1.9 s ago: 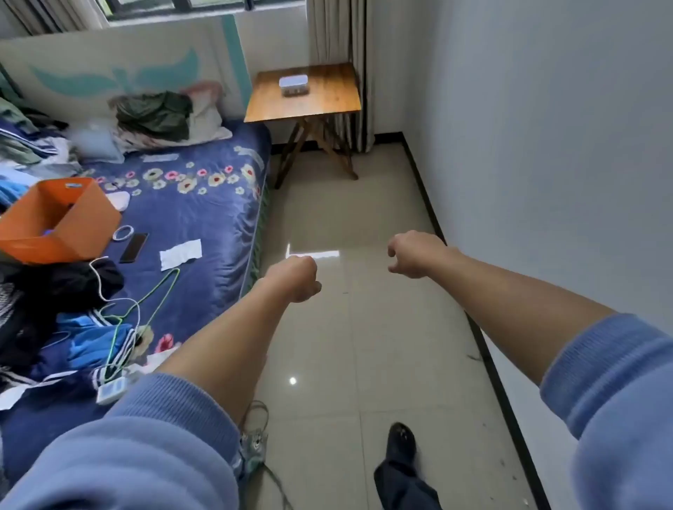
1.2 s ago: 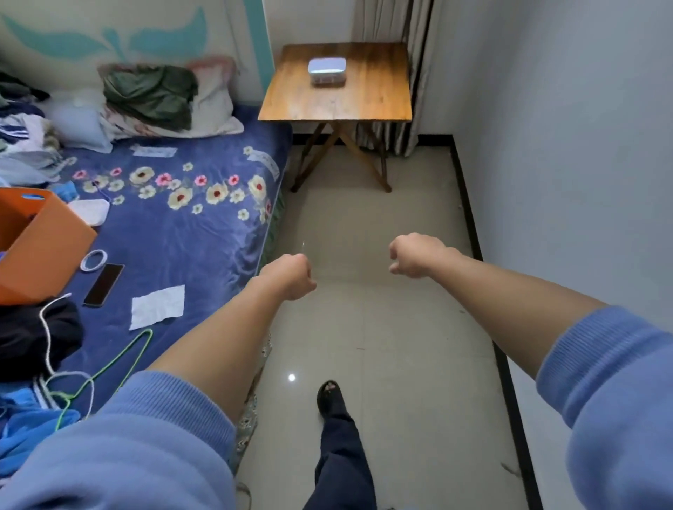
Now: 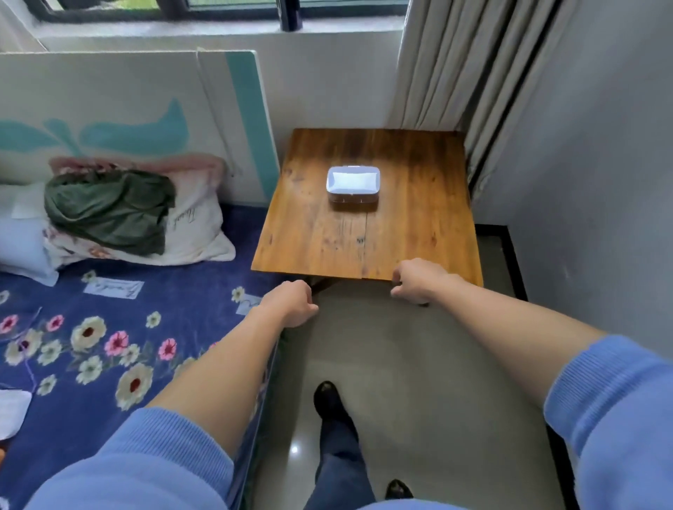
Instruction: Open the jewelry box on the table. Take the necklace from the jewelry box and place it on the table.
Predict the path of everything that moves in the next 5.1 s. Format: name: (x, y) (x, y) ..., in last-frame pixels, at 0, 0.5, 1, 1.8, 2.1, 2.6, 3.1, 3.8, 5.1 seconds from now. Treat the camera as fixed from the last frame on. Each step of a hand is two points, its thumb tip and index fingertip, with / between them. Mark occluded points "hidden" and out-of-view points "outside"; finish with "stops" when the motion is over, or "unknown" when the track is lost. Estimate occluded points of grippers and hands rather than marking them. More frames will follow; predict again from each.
silver necklace with round pendant: hidden hidden hidden hidden (357, 167) (357, 167) (357, 167) hidden (393, 152)
left hand: (316, 304)/(308, 306) (312, 217)/(306, 219) (327, 190)/(324, 194) (326, 181)/(328, 184) (316, 166)/(322, 172) (326, 191)/(320, 191) (328, 191)/(322, 189) (328, 191)/(322, 189) (370, 184)/(372, 185)
right hand: (391, 290)/(396, 284) (369, 213)/(375, 212) (376, 187)/(383, 183) (365, 198)/(374, 179) (374, 159)/(375, 160) (369, 169)/(375, 166) (367, 164)/(367, 168) (370, 177)/(368, 183) (408, 157)/(405, 152)

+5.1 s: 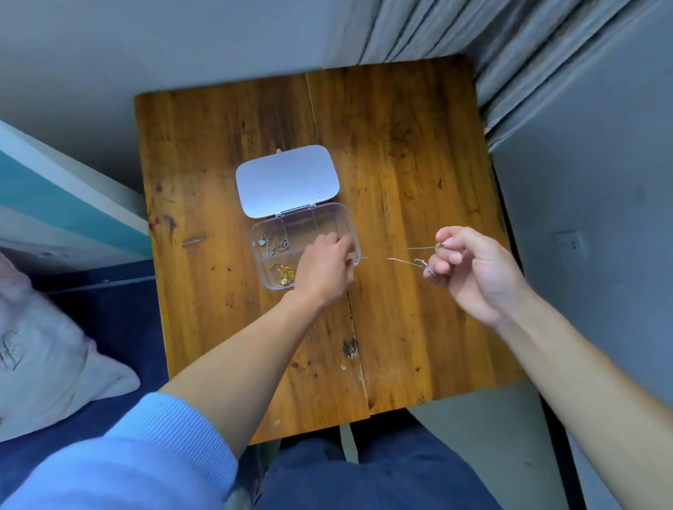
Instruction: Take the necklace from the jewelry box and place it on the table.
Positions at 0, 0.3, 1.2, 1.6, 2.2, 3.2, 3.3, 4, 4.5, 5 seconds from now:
silver necklace with round pendant: (419, 262) (423, 301) (429, 319) (393, 314) (234, 367) (198, 320) stops
gold necklace with red pendant: (285, 274) (285, 274) (285, 274) (285, 274) (285, 274) (285, 274) (285, 274) (308, 275) (326, 275) (354, 284)
left hand: (348, 259)/(349, 251) (361, 289)/(362, 281) (398, 322)/(389, 324) (337, 339)/(341, 339) (230, 424)/(230, 428) (216, 357)/(211, 367) (232, 331)/(229, 343) (255, 253)/(257, 271) (282, 267)/(287, 258) (329, 276)/(337, 261)
right hand: (442, 243)/(438, 239) (445, 282)/(438, 276) (460, 317)/(462, 322) (442, 297)/(438, 290) (236, 305)/(226, 303) (271, 258)/(273, 259) (306, 251)/(307, 251) (287, 283)/(279, 288) (344, 273)/(343, 272) (364, 289)/(354, 288)

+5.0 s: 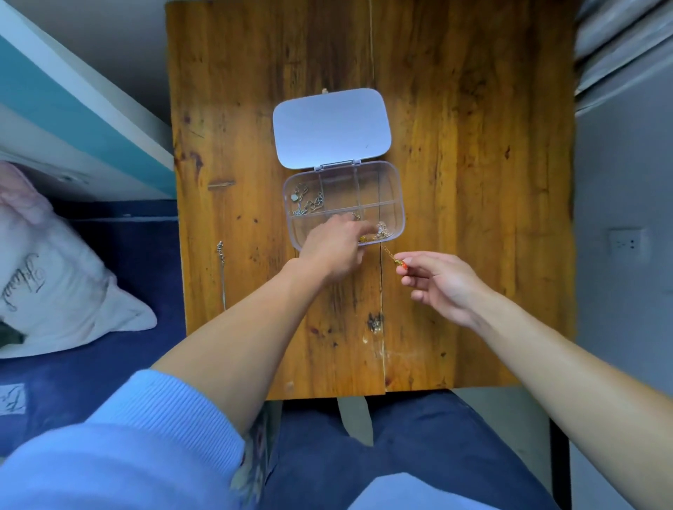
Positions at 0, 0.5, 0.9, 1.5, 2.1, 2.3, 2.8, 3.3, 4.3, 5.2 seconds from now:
gold necklace with red pendant: (391, 256) (390, 252) (370, 253) (284, 273) (265, 304) (267, 303) (257, 303) (244, 305) (254, 348) (254, 348)
left hand: (366, 243)/(376, 227) (363, 236)/(363, 241) (333, 251)/(335, 257) (251, 245)/(230, 268) (231, 303)/(217, 304) (227, 284)/(218, 290) (219, 261)/(213, 267) (241, 236)/(241, 232) (291, 220)/(280, 230) (289, 220)/(284, 232)
right hand: (404, 263)/(392, 261) (409, 257)/(400, 257) (408, 255)/(395, 253) (340, 277)/(327, 274) (333, 303)/(318, 298) (337, 309)/(323, 305) (329, 321)/(314, 327) (274, 355)/(267, 361) (352, 222)/(352, 217) (343, 227)/(354, 219)

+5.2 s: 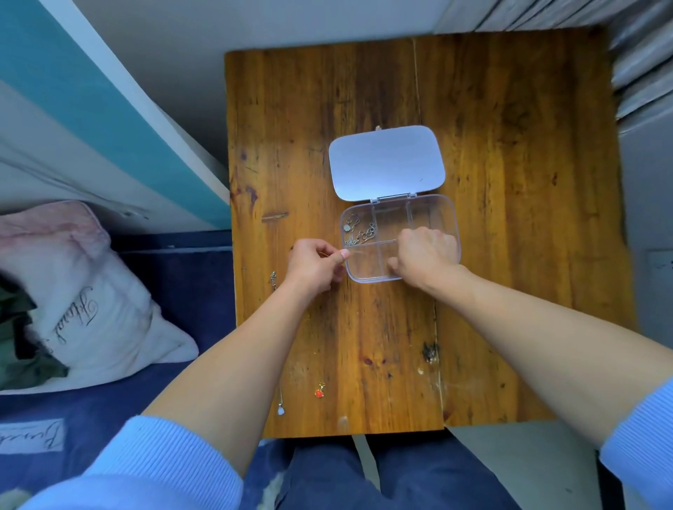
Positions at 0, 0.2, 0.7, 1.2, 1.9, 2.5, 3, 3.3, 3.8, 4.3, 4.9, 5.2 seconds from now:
thin silver chain necklace: (394, 264) (393, 265) (411, 254) (443, 287) (455, 289) (368, 322) (351, 345) (359, 343) (365, 357) stops
rose gold necklace with flower pendant: (433, 260) (433, 260) (433, 260) (433, 260) (433, 260) (433, 260) (433, 260) (433, 260) (433, 260) (438, 262) (445, 264) (475, 287)
left hand: (345, 250)/(339, 262) (345, 251)/(338, 263) (349, 250)/(341, 260) (410, 258)/(420, 252) (432, 266)/(422, 273) (317, 275)/(318, 272) (328, 287)/(330, 283) (346, 287)/(345, 283) (348, 252)/(345, 262) (347, 255)/(344, 264) (360, 238)/(360, 232) (451, 267)/(465, 250)
right hand: (397, 256)/(405, 248) (403, 256)/(403, 248) (417, 261)/(420, 251) (457, 309)/(450, 301) (463, 305)/(465, 316) (414, 365)/(417, 372) (373, 399)/(378, 418) (370, 401)/(381, 413) (440, 249)/(434, 244) (434, 246)/(430, 240) (467, 270)/(468, 275) (489, 298)/(485, 289)

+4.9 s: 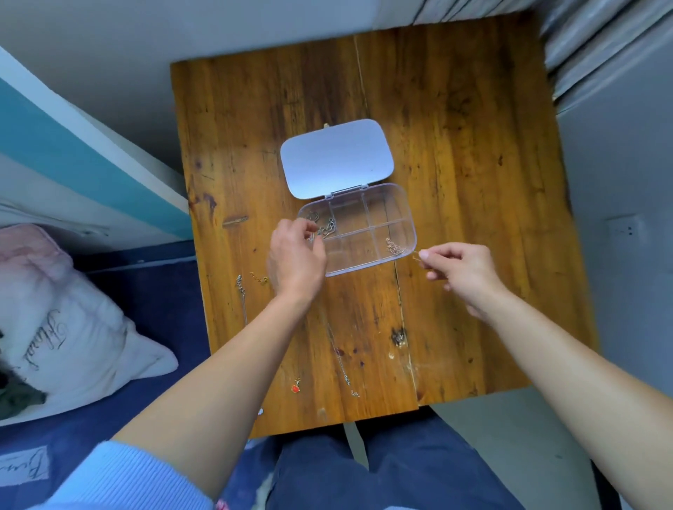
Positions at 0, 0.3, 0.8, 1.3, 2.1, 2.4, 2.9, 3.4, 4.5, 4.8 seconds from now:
clear jewelry box with white lid: (350, 204) (350, 204) (350, 204) (350, 204) (350, 204) (350, 204) (350, 204) (341, 175) (339, 182) (339, 182)
rose gold necklace with flower pendant: (402, 250) (433, 270) (440, 263) (406, 282) (371, 338) stops
silver link necklace with round pendant: (325, 228) (325, 228) (325, 228) (325, 228) (325, 228) (325, 228) (325, 228) (294, 199) (292, 210) (328, 224)
left hand: (316, 234)/(315, 228) (406, 253)/(419, 235) (415, 238)/(401, 253) (336, 234)/(343, 251) (342, 277)/(339, 289) (332, 265)/(324, 268) (320, 248)/(310, 247) (287, 239)/(281, 236) (264, 252)/(270, 242) (296, 221)/(307, 214)
right hand: (421, 255)/(422, 259) (444, 279)/(440, 271) (466, 280)/(463, 277) (444, 308)/(444, 309) (383, 387)/(396, 394) (409, 354)/(419, 364) (331, 200)/(326, 202) (306, 196)/(300, 193) (305, 208)/(299, 207) (354, 246)/(357, 243)

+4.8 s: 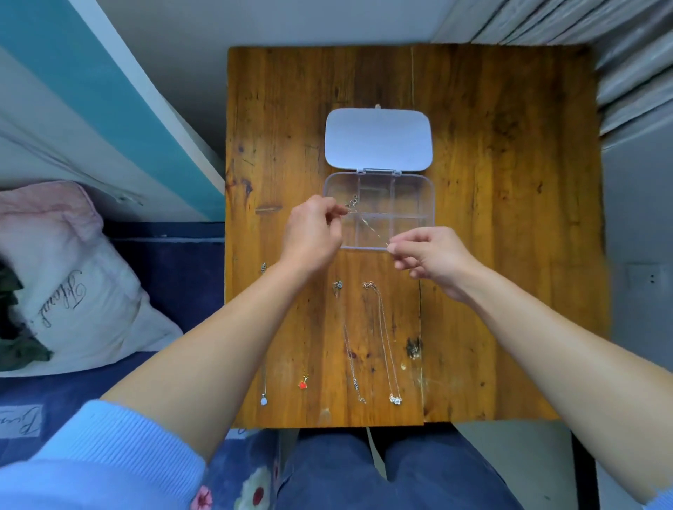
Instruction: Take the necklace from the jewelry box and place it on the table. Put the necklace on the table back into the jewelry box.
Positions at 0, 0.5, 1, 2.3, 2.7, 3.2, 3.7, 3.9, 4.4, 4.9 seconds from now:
thin silver chain necklace: (347, 340) (347, 340) (347, 340) (347, 340) (347, 340) (347, 340) (347, 344) (348, 346) (345, 314) (340, 310)
rose gold necklace with flower pendant: (384, 341) (384, 341) (384, 341) (384, 341) (384, 341) (384, 341) (384, 344) (388, 345) (402, 278) (414, 222)
silver link necklace with round pendant: (367, 224) (414, 273) (443, 292) (430, 338) stops
left hand: (334, 217)/(345, 212) (388, 249)/(386, 245) (415, 239)/(395, 272) (349, 253)/(351, 261) (317, 225)/(315, 220) (317, 245)/(320, 260) (339, 330)/(331, 332) (343, 331)/(330, 337) (334, 309)/(330, 319) (330, 292)/(328, 298)
right hand: (387, 251)/(390, 248) (433, 294)/(430, 289) (461, 319)/(457, 315) (440, 347)/(446, 357) (422, 233)/(413, 226) (432, 223)/(425, 231) (394, 346)/(397, 353) (395, 342)/(401, 349) (418, 267)/(415, 282) (436, 180)/(434, 190)

